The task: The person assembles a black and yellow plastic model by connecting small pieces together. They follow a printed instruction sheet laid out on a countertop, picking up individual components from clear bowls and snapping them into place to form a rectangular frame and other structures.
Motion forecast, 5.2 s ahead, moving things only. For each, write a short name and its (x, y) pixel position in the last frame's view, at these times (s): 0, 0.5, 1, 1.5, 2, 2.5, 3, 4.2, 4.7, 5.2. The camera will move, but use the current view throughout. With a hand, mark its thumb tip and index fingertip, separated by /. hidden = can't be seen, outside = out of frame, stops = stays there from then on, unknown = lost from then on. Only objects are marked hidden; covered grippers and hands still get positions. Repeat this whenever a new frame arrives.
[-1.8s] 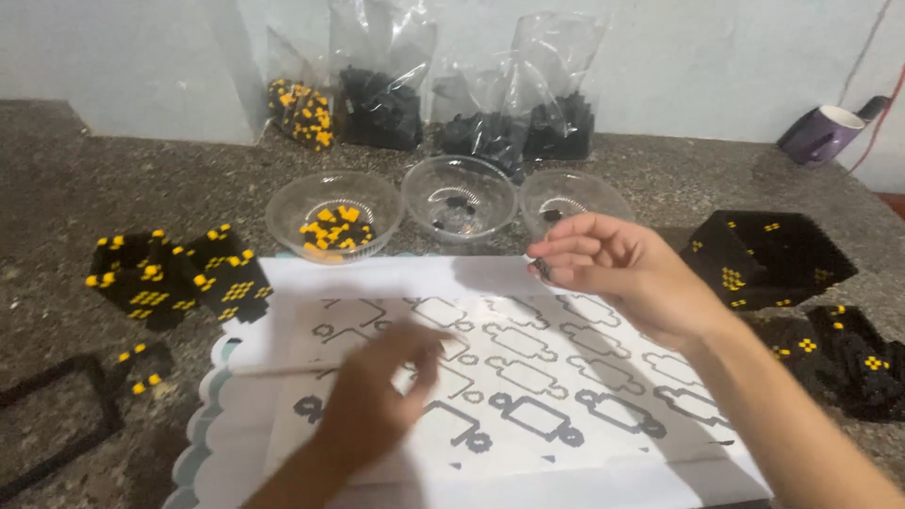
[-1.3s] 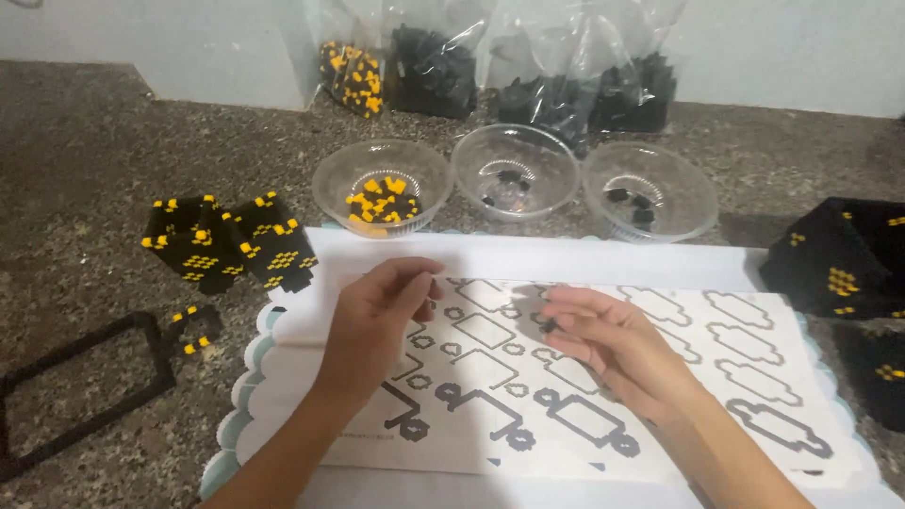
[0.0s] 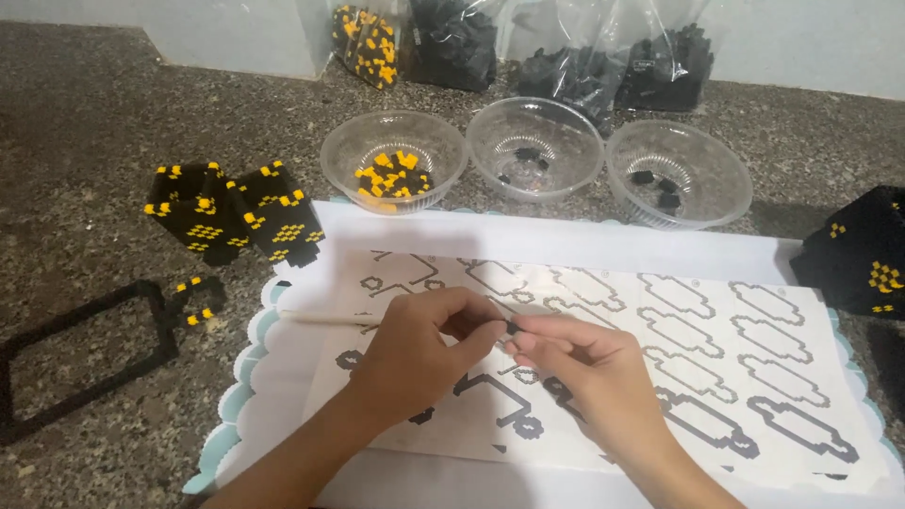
small white mallet: (356, 321) (356, 321) (356, 321) (356, 321) (356, 321) (356, 321) (356, 321) (469, 328) (504, 320) (506, 321)
left hand: (495, 327)/(503, 329) (510, 329)/(515, 311) (508, 334)/(499, 313) (501, 332)/(481, 322) (500, 334)/(485, 320) (499, 334)/(480, 322) (502, 337)/(478, 328) (437, 334)/(447, 325) (477, 325)/(494, 317) (480, 321)/(492, 337)
right hand: (522, 343)/(512, 326) (538, 337)/(523, 313) (537, 338)/(524, 319) (537, 339)/(524, 318) (539, 342)/(523, 321) (538, 342)/(521, 324) (536, 344)/(518, 334) (539, 352)/(530, 336) (544, 354)/(535, 322) (546, 354)/(533, 319)

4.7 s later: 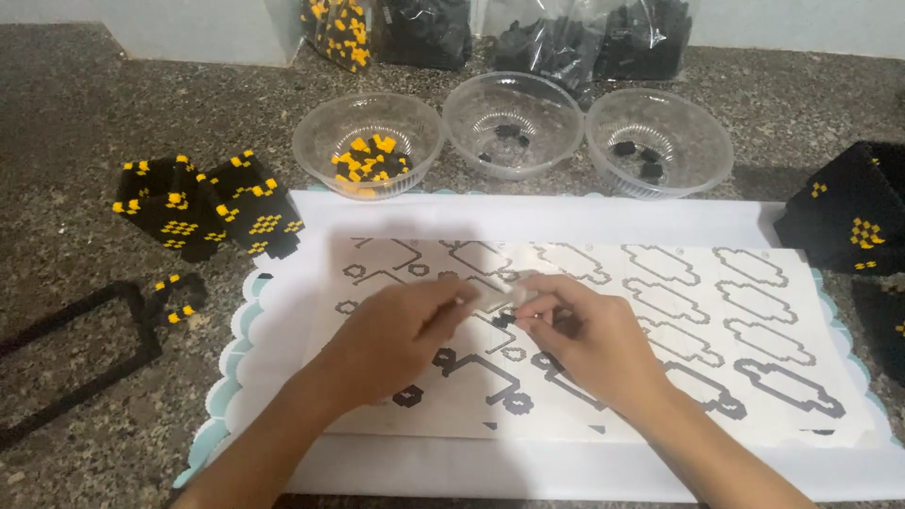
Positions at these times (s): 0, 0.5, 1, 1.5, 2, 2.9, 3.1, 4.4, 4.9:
small white mallet: (485, 298) (487, 300) (482, 309) (488, 299) (483, 290) (500, 300) (496, 305) (315, 287) (315, 287)
left hand: (457, 305)/(475, 296) (460, 300)/(474, 316) (456, 305)/(470, 310) (462, 304)/(472, 306) (455, 293)/(466, 282) (464, 305)/(479, 294) (460, 316)/(469, 304) (487, 320)/(497, 302) (491, 322)/(490, 292)

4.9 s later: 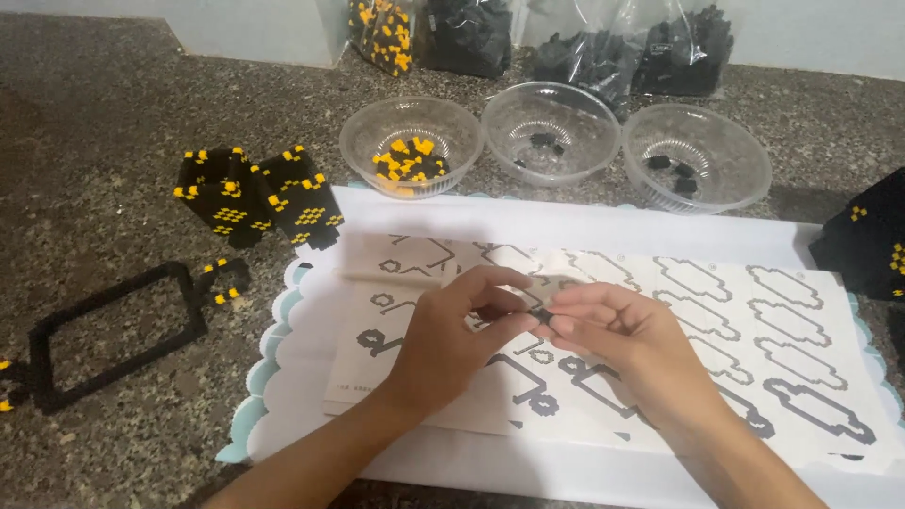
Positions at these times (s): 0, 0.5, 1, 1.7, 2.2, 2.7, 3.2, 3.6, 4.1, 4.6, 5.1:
small white mallet: (403, 280) (403, 280) (403, 280) (403, 280) (403, 280) (403, 280) (403, 280) (403, 280) (424, 289) (512, 301) (516, 321)
small black block piece: (543, 315) (542, 314) (545, 309) (569, 291) (568, 295) (570, 291) (571, 290) (578, 286) (544, 333) stops
left hand: (528, 321)/(529, 292) (534, 322)/(532, 298) (536, 313)/(529, 281) (496, 271)/(504, 246) (482, 254)/(496, 252) (478, 249)/(490, 256) (477, 247)/(490, 257) (472, 244)/(485, 253) (399, 306)/(400, 274) (480, 295)/(488, 305) (500, 315)/(496, 314)
right hand: (558, 328)/(548, 304) (551, 323)/(556, 301) (553, 319)/(560, 297) (589, 291)/(557, 276) (584, 295)/(562, 281) (587, 294)/(564, 278) (587, 296)/(568, 276) (589, 295)/(584, 276) (538, 342)/(532, 315) (564, 343)/(551, 327) (565, 342)/(555, 325)

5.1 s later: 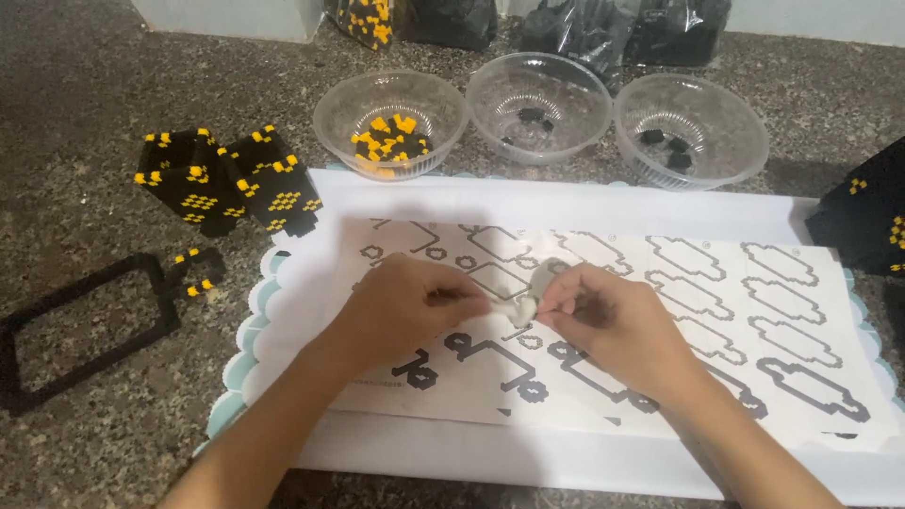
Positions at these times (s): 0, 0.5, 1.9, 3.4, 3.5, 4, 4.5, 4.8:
small white mallet: (499, 307) (412, 284) (363, 309) stops
small black block piece: (533, 317) (527, 318) (507, 335) (504, 346) (505, 346) (568, 274) (564, 274) (548, 290)
left hand: (484, 300)/(481, 299) (391, 264)/(399, 259) (484, 345)/(481, 365) (495, 355)/(467, 382) (498, 356)/(466, 383) (428, 234)/(430, 260) (434, 231)/(433, 273) (455, 271)/(469, 288)
right hand: (554, 325)/(543, 309) (543, 324)/(533, 299) (525, 340)/(507, 310) (529, 352)/(510, 345) (529, 353)/(510, 347) (589, 288)/(578, 271) (590, 291)/(584, 281) (570, 310)/(566, 300)

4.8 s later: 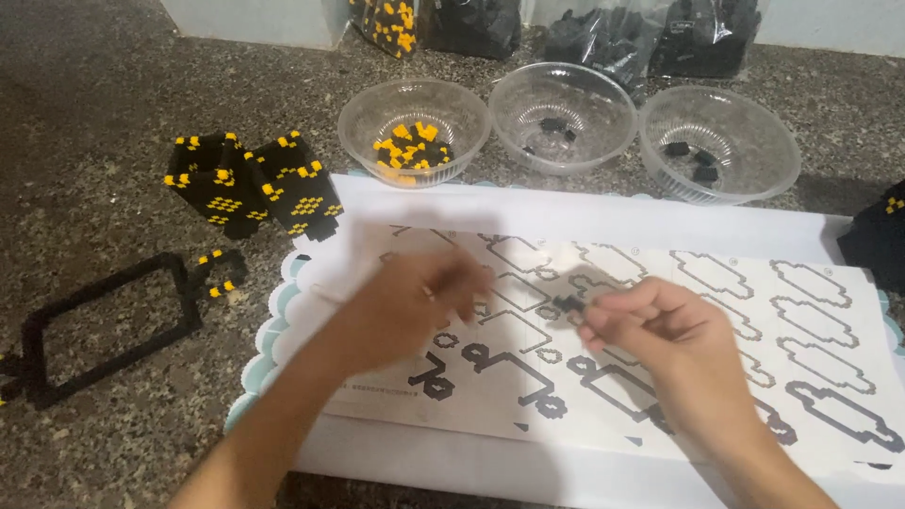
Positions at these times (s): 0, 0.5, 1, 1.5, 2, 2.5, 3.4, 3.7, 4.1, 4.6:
small black block piece: (568, 304) (541, 335) (544, 348) (545, 348) (548, 343) (553, 340) (550, 338) (556, 326) (553, 328) (585, 295)
left hand: (475, 282)/(489, 299) (529, 340)/(506, 368) (536, 334)/(514, 368) (540, 335)/(514, 361) (541, 341)/(528, 368) (545, 342)/(526, 378) (546, 343)/(534, 373) (561, 366)/(539, 392) (542, 338)/(512, 367) (511, 334)/(536, 316)
right hand: (591, 325)/(588, 314) (563, 354)/(543, 326) (559, 357)/(545, 336) (559, 359)/(544, 333) (565, 361)/(544, 341) (571, 360)/(553, 337) (570, 356)/(554, 336) (568, 339)/(557, 324) (563, 349)/(549, 326) (600, 317)/(574, 289)

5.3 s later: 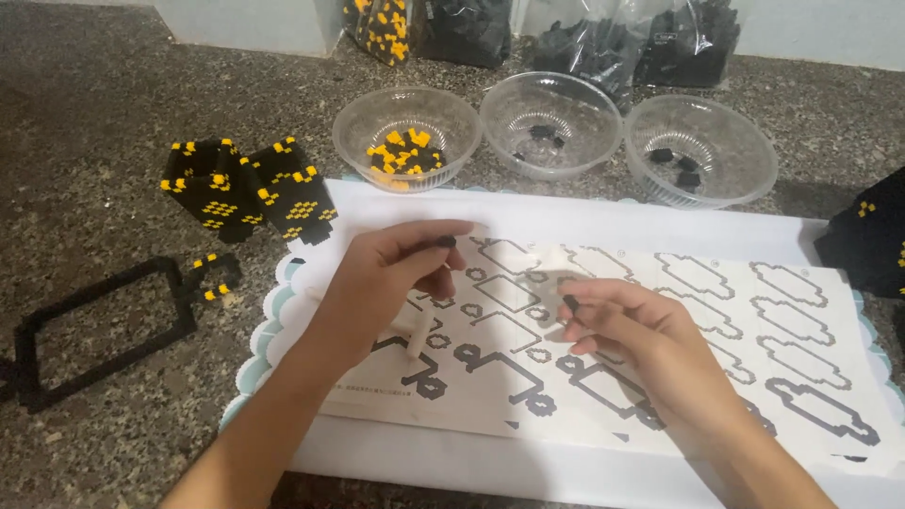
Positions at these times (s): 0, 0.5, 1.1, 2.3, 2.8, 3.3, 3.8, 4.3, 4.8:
small black block piece: (571, 304) (568, 299) (559, 307) (550, 323) (550, 324) (551, 325) (556, 329) (553, 332) (551, 321)
small black block piece: (445, 242) (484, 281) hidden (543, 333) (544, 334) (547, 333) (550, 337) (548, 341) (545, 326)
left hand: (441, 251)/(470, 232) (490, 288)/(506, 270) (539, 330)/(543, 318) (540, 342)/(522, 326) (541, 344)/(523, 327) (537, 342)/(512, 325) (541, 340)/(511, 330) (542, 344)/(502, 336) (486, 329)/(493, 288)
right hand: (585, 315)/(557, 291) (574, 313)/(554, 288) (566, 324)/(552, 295) (560, 339)/(553, 313) (557, 335)/(551, 313) (560, 329)/(548, 311) (566, 336)/(552, 310) (564, 333)/(548, 316) (562, 327)/(545, 304)

